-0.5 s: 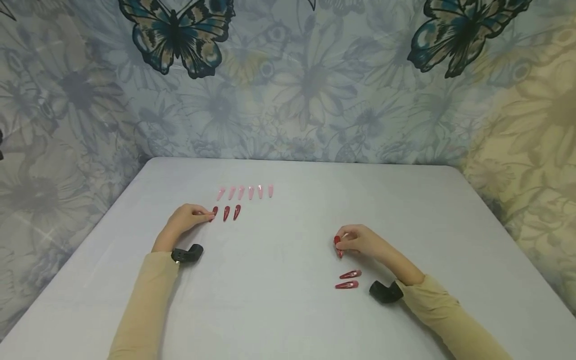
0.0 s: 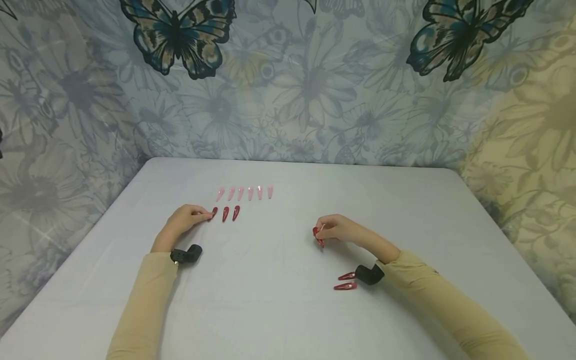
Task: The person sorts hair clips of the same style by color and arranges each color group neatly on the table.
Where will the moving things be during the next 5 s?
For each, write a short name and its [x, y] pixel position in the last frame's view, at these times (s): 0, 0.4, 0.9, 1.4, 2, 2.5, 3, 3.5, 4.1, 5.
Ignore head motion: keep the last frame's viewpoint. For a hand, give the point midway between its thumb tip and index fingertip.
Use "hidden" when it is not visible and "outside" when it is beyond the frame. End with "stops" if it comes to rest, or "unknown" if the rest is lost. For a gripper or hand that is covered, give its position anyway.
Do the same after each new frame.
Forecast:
red hair clip: [319, 237] [292, 224] [268, 211] [251, 209] stops
right hand: [325, 237] [299, 224] [275, 210] [259, 208] [257, 211] [256, 213] [256, 211] [258, 209] [290, 202] [358, 240]

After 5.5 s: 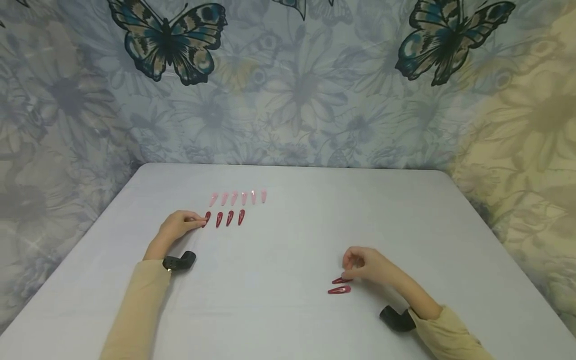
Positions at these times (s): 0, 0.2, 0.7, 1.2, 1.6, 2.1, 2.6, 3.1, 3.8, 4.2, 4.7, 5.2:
red hair clip: [342, 280] [341, 279] [342, 275] [344, 270] [348, 264] [345, 259] [325, 239] [279, 215] [254, 214] stops
right hand: [352, 273] [352, 278] [353, 279] [354, 273] [356, 266] [352, 258] [332, 236] [288, 214] [264, 214] stops

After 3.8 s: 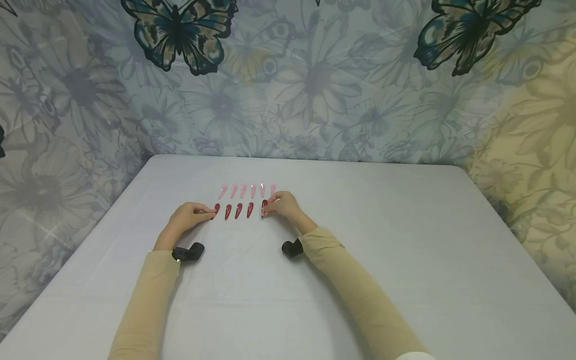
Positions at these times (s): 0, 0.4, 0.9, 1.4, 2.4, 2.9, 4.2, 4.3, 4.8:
red hair clip: [349, 286] [349, 286] [349, 286] [349, 286] [349, 286] [349, 286] [345, 267] stops
right hand: [273, 208] [272, 208] [272, 208] [273, 209] [328, 225] [353, 273] stops

